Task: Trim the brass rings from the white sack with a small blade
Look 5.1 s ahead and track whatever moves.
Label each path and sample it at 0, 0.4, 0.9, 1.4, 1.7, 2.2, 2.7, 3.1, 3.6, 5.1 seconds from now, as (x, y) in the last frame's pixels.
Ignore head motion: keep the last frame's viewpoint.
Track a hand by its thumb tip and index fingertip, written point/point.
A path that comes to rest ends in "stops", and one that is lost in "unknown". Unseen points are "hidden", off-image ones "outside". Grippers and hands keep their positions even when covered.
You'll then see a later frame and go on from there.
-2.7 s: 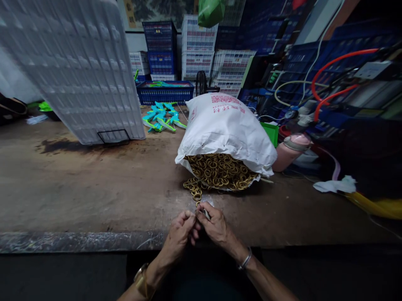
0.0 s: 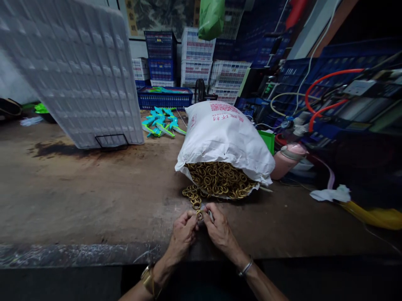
small blade with white handle: (210, 215) (209, 212) (212, 212) (202, 224) (213, 213) (203, 211) (204, 219) (206, 219) (203, 220) (204, 214)
brass ring: (200, 215) (199, 214) (198, 215) (197, 222) (200, 229) hidden hidden hidden hidden hidden
left hand: (198, 213)/(197, 221) (201, 218)/(199, 228) (199, 218)/(198, 227) (198, 218)/(195, 225) (196, 225)/(196, 234) (185, 219)/(188, 219) (194, 217)/(194, 218) (197, 219)/(195, 229) (194, 218)/(194, 226) (188, 214)/(189, 216)
right hand: (204, 212)/(203, 214) (202, 212)/(203, 219) (203, 212)/(203, 220) (208, 231)/(198, 224) (216, 219)/(210, 216) (203, 214)/(203, 214) (204, 221)/(200, 218) (198, 215)/(199, 222) (201, 221)/(198, 223) (195, 212)/(195, 214)

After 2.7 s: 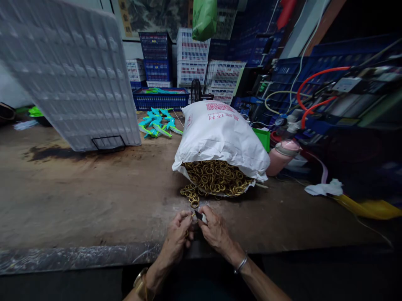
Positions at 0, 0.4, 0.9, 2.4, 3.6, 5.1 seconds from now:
small blade with white handle: (202, 217) (204, 216) (201, 218) (202, 212) (194, 221) (205, 203)
left hand: (191, 215)/(192, 216) (195, 217)/(193, 226) (191, 216)/(192, 224) (185, 212)/(186, 215) (186, 215)/(185, 223) (185, 217)/(183, 221)
right hand: (202, 219)/(198, 216) (196, 213)/(197, 220) (199, 219)/(196, 222) (193, 210)/(193, 212) (195, 224)/(190, 226) (201, 203)/(201, 206)

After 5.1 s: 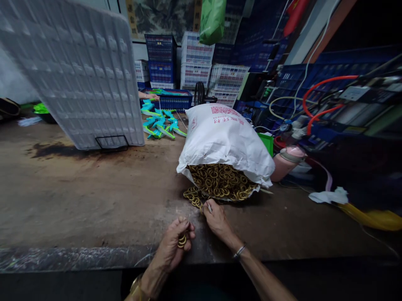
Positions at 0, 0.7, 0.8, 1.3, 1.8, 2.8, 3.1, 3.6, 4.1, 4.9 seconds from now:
small blade with white handle: (209, 207) (203, 216) (202, 218) (205, 213) (196, 225) (200, 200) (208, 208) (207, 209) (214, 214) (205, 206)
brass ring: (202, 210) (191, 220) (191, 221) (193, 222) (189, 223) hidden hidden hidden hidden hidden
brass ring: hidden hidden hidden hidden hidden (195, 203) (196, 211) (198, 213) (203, 217) (193, 226)
left hand: (190, 221)/(187, 225) (192, 224)/(195, 228) (193, 226)/(195, 229) (193, 222)/(193, 230) (192, 221)/(189, 229) (185, 220)/(187, 225) (194, 214)/(192, 214) (199, 217)/(200, 220) (202, 215)/(200, 222) (192, 220)/(193, 231)
right hand: (205, 207)/(204, 210) (194, 216)/(196, 220) (193, 217)/(195, 222) (196, 214)/(197, 224) (201, 233)/(193, 228) (201, 201)/(199, 201) (200, 204)/(200, 209) (199, 208)/(201, 215) (206, 211)/(205, 219) (206, 208)/(205, 208)

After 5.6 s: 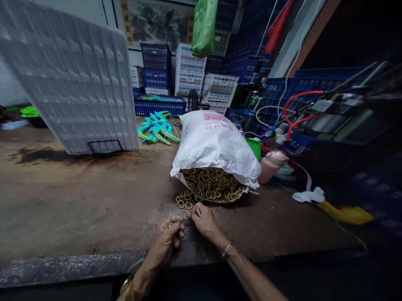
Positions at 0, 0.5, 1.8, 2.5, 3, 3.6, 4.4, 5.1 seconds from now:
small blade with white handle: (198, 211) (202, 214) (193, 229) (191, 229) (193, 204) (195, 207) (201, 215) (196, 225)
handful of brass rings: (170, 227) (178, 232) (178, 232) (175, 232) (177, 247) (172, 243) (177, 230) (177, 232)
brass ring: (189, 215) (189, 227) (187, 228) (184, 228) (184, 233) hidden hidden hidden
brass ring: hidden hidden hidden hidden hidden (190, 213) (190, 222) (190, 225)
left hand: (183, 221)/(183, 220) (190, 227)/(192, 228) (191, 227)/(188, 235) (187, 227)/(185, 234) (182, 226)/(183, 234) (179, 225)/(178, 230) (192, 222)/(190, 229) (191, 223)/(188, 230)
right hand: (193, 212)/(194, 215) (192, 221)/(192, 223) (200, 235)/(192, 230) (198, 232)/(191, 227) (192, 205)/(194, 205) (195, 209)/(194, 210) (190, 217)/(192, 222) (197, 227)/(192, 229)

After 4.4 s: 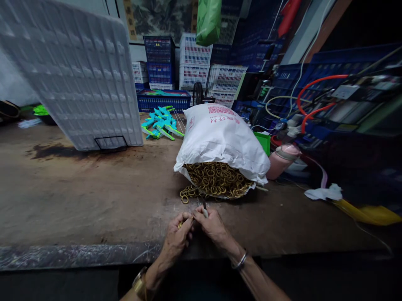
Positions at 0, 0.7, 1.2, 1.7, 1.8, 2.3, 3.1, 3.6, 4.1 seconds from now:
small blade with white handle: (205, 211) (200, 220) (196, 208) (189, 198) (189, 201) (207, 214) (208, 220) (207, 217) (201, 225)
handful of brass rings: (180, 225) (180, 226) (174, 229) (172, 235) (174, 232) (178, 230) (190, 235) hidden hidden
brass ring: (193, 217) (193, 220) (188, 218) (179, 222) (180, 225) hidden hidden hidden hidden
brass ring: hidden hidden hidden hidden hidden (196, 214) (199, 220) (198, 221) (195, 222)
left hand: (195, 217)/(193, 224) (194, 218)/(191, 225) (188, 219)/(189, 225) (179, 218)/(180, 220) (178, 219)/(180, 218) (182, 217)/(184, 215) (197, 217)/(195, 222) (199, 221)/(197, 227) (196, 218)/(195, 225)
right hand: (193, 212)/(195, 217) (200, 222)/(195, 224) (201, 212)/(197, 209) (191, 201)/(190, 199) (192, 203)/(190, 201) (201, 212)/(197, 210) (203, 219)/(200, 219) (199, 215)/(201, 223) (207, 229)/(199, 227)

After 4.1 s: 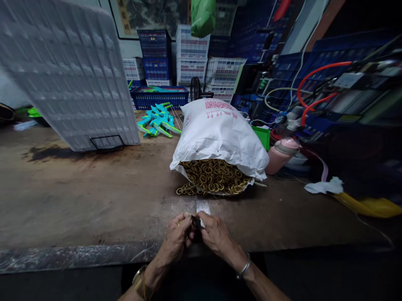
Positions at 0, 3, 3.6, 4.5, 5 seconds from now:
small blade with white handle: (199, 222) (199, 213) (205, 217) (212, 210) (223, 207)
right hand: (204, 227)/(197, 225) (205, 216)/(197, 200) (213, 219)/(201, 201) (215, 213)/(206, 200) (219, 205)/(214, 203)

